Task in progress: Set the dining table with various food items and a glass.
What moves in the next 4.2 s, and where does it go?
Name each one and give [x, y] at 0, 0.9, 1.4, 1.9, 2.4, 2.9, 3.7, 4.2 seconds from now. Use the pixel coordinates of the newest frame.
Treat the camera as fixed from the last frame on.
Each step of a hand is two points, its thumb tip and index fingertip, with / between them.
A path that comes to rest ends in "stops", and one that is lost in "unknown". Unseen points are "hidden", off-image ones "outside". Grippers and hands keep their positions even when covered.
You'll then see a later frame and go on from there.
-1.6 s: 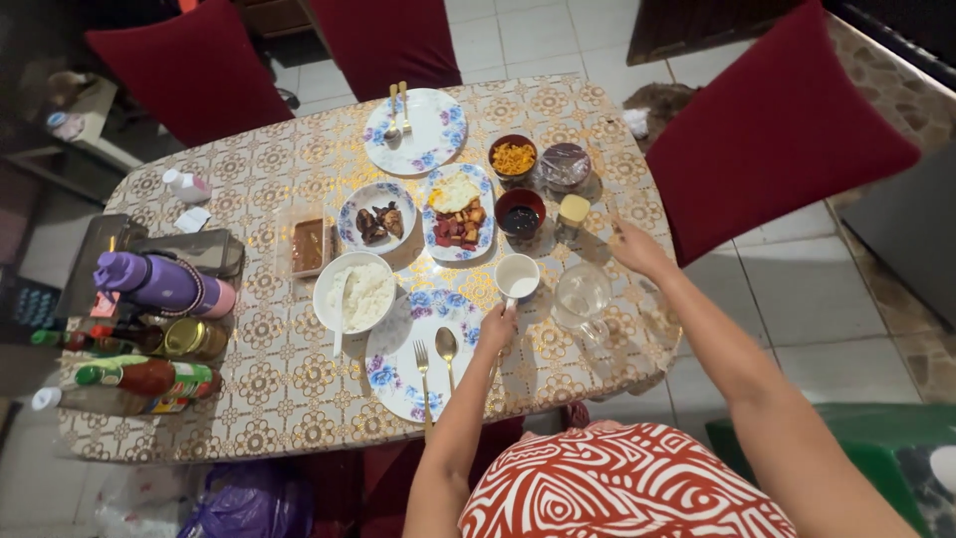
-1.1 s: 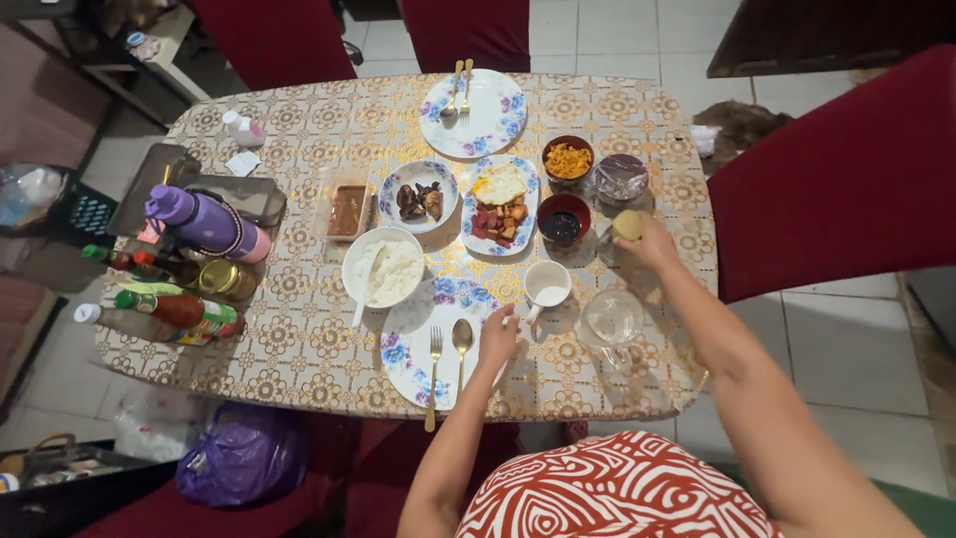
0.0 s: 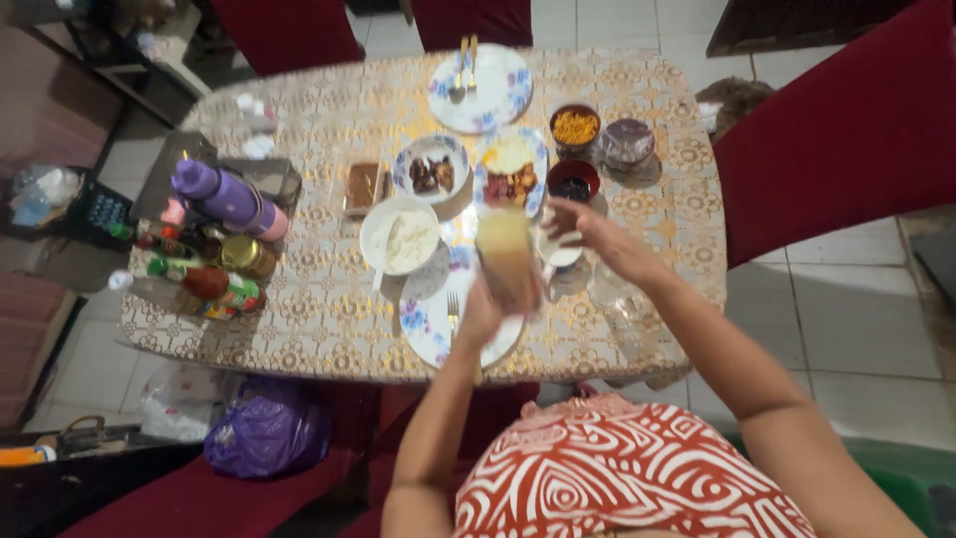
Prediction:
coffee jar with gold lid: [506, 259] [544, 254] [448, 256] [296, 304] [313, 307] [312, 299] stops
left hand: [519, 281]/[510, 245] [554, 280]/[538, 253] [447, 264]/[454, 254] [322, 300]/[281, 305] [337, 297]/[291, 304] [318, 336]/[270, 341] [469, 224]/[415, 203] [576, 194]/[559, 140]
right hand: [581, 219]/[546, 198] [538, 247]/[551, 190] [582, 214]/[574, 194] [602, 244]/[609, 223] [589, 299]/[647, 238] [652, 263]/[674, 240] [724, 231]/[725, 217] [805, 219]/[793, 210]

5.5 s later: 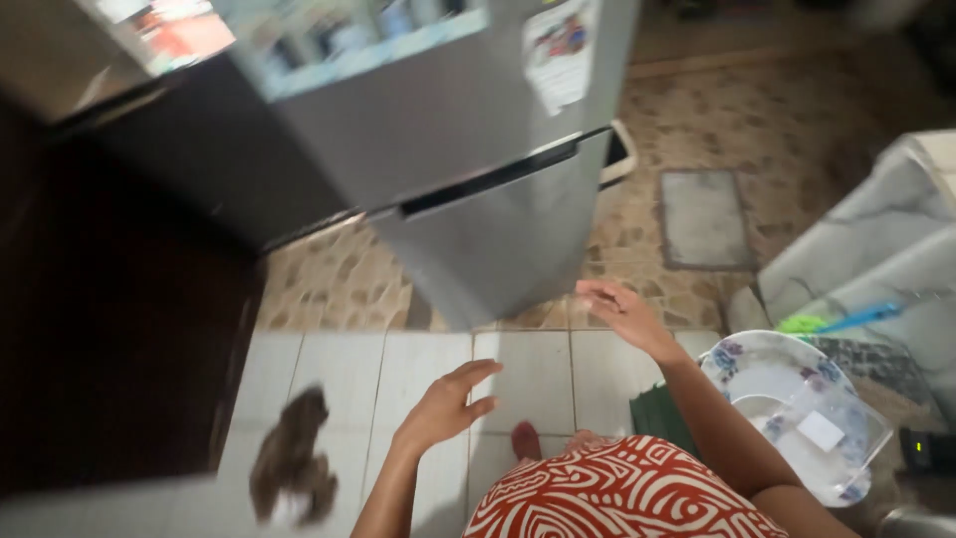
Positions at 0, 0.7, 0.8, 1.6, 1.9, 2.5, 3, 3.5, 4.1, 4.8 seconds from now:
left hand: [497, 398]/[501, 361] [671, 171]/[686, 132] [695, 156]/[708, 120] [937, 18]/outside outside outside outside outside outside outside
right hand: [589, 298]/[583, 281] [725, 169]/[739, 152] [735, 162]/[748, 149] outside outside outside outside outside outside outside

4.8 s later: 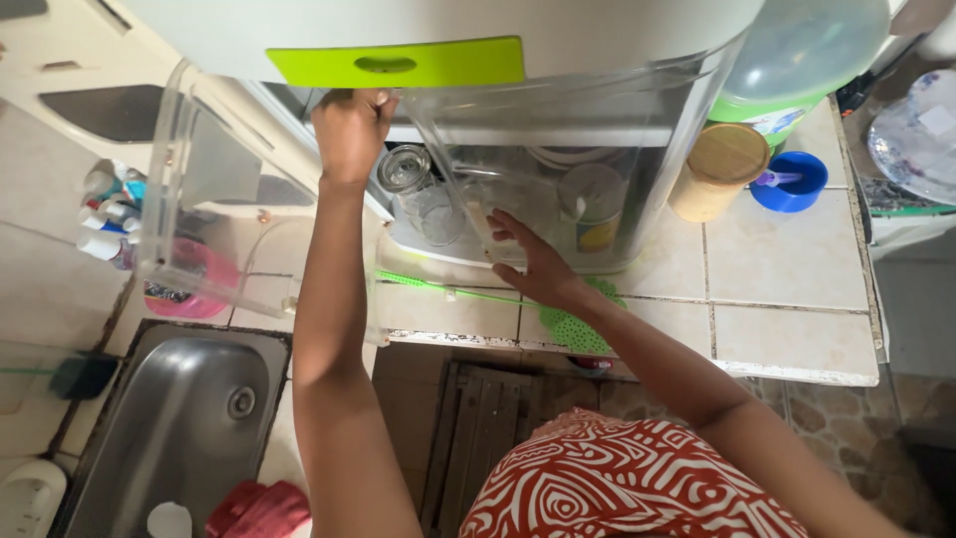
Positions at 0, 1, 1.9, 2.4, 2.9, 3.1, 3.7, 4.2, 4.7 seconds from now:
clear glass mug with handle: hidden [455, 319] [726, 315] outside outside outside outside outside outside
clear plastic dish cabinet door: [239, 202] [239, 202] [395, 182] hidden hidden hidden hidden hidden hidden
left hand: [391, 94]/[380, 96] [432, 363]/[426, 371] [421, 207]/[383, 176] outside outside outside outside outside outside
right hand: [495, 272]/[495, 211] [478, 297]/[434, 311] [746, 361]/[757, 247] outside outside outside outside outside outside

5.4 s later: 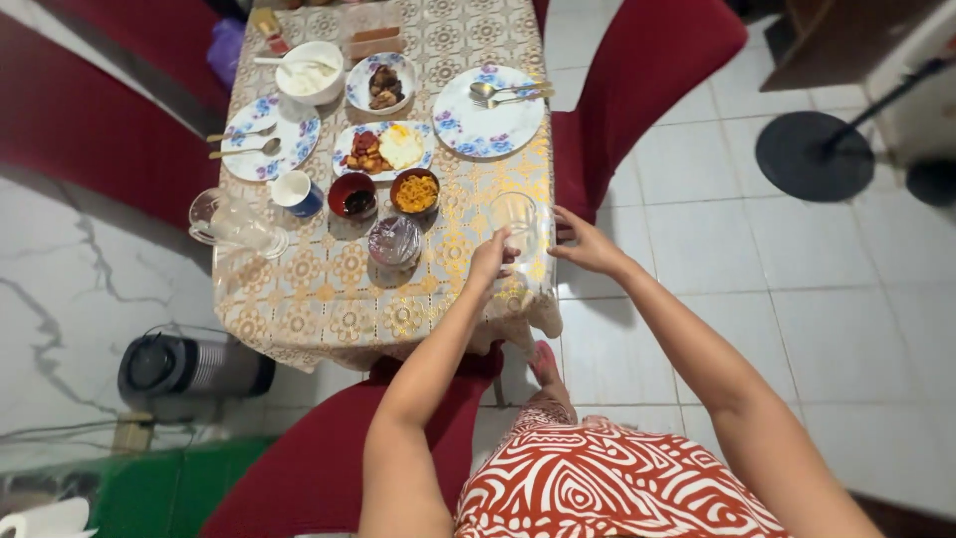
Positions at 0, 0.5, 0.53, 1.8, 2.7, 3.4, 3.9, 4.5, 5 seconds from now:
clear glass mug with handle: [517, 230] [486, 185] [487, 187] [491, 191] [500, 187] [506, 182] stops
red bowl of orange noodles: [415, 193] [415, 193] [415, 193] [415, 193] [415, 193] [415, 193] [415, 193] [415, 193] [453, 204]
red bowl of brown sauce: [394, 244] [394, 244] [394, 244] [394, 244] [411, 260] [415, 270] stops
clear plastic wrap: [393, 239] [393, 239] [393, 239] [393, 239] [409, 260] [415, 275] stops
left hand: [508, 230]/[516, 244] [490, 181]/[493, 193] [490, 180]/[493, 192] [498, 185]/[498, 203] [446, 259]/[379, 248] [350, 234]/[348, 244] [362, 241]/[359, 241] [346, 215]/[344, 224] [483, 220]/[430, 183]
right hand: [546, 253]/[554, 204] [539, 190]/[534, 166] [539, 189]/[533, 165] [551, 158]/[546, 166] [513, 193]/[476, 155] [453, 148]/[447, 145] [444, 165]/[449, 167] [447, 143]/[451, 149] [472, 135]/[465, 130]

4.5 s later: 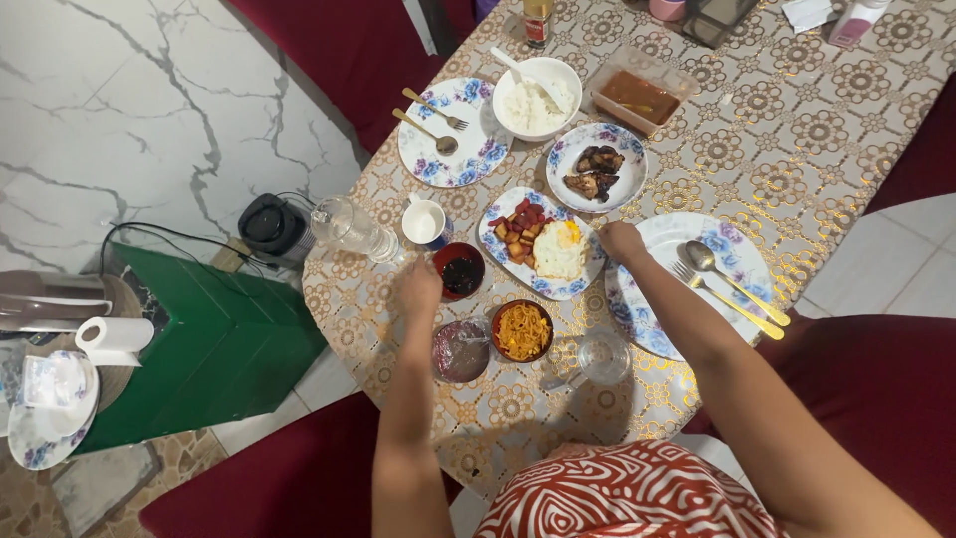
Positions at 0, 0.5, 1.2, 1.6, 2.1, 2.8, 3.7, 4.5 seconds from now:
red bowl of orange noodles: [521, 330] [530, 337] [531, 325] [592, 254] [671, 203] [700, 156] [706, 183] [706, 183]
red bowl of brown sauce: [460, 351] [460, 351] [460, 351] [460, 351] [460, 351] [460, 351] [468, 364] [501, 349]
clear plastic wrap: [460, 348] [460, 348] [460, 348] [460, 348] [460, 348] [460, 348] [467, 360] [501, 346]
left hand: [431, 267]/[428, 265] [542, 378]/[525, 301] [541, 364]/[526, 287] [598, 299]/[588, 204] [678, 249]/[674, 151] [470, 263]/[412, 231] [458, 346]/[434, 333] [472, 345]/[472, 345]
right hand: [599, 235]/[601, 239] [614, 278]/[616, 259] [598, 298]/[590, 273] [620, 239]/[606, 242] [696, 176]/[665, 192] [731, 142]/[712, 146] [606, 302]/[597, 280] [536, 346]/[534, 349]

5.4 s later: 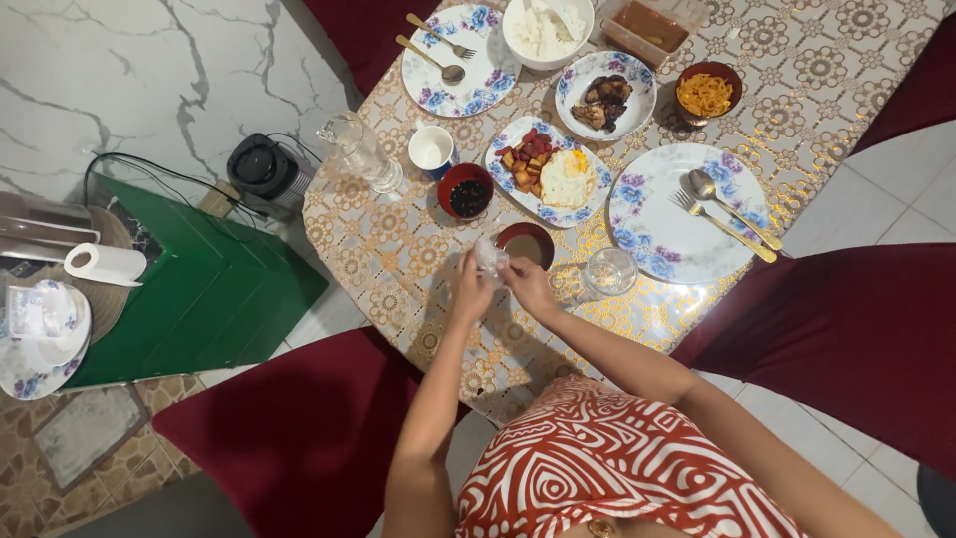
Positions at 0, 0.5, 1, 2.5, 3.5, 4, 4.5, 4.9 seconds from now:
clear plastic wrap: [488, 257] [443, 293] [449, 297] [472, 328] stops
left hand: [489, 274]/[474, 243] [453, 272]/[447, 274] [449, 264]/[448, 258] [433, 266]/[412, 255] [472, 257]/[441, 246] [479, 270]/[450, 256] [494, 257]/[465, 243] [501, 229]/[469, 211]
right hand: [499, 264]/[499, 267] [532, 288]/[532, 283] [543, 270]/[534, 266] [651, 335]/[631, 312] [725, 218]/[737, 197] [708, 212]/[706, 205] [703, 227]/[705, 218] [673, 187]/[685, 153]

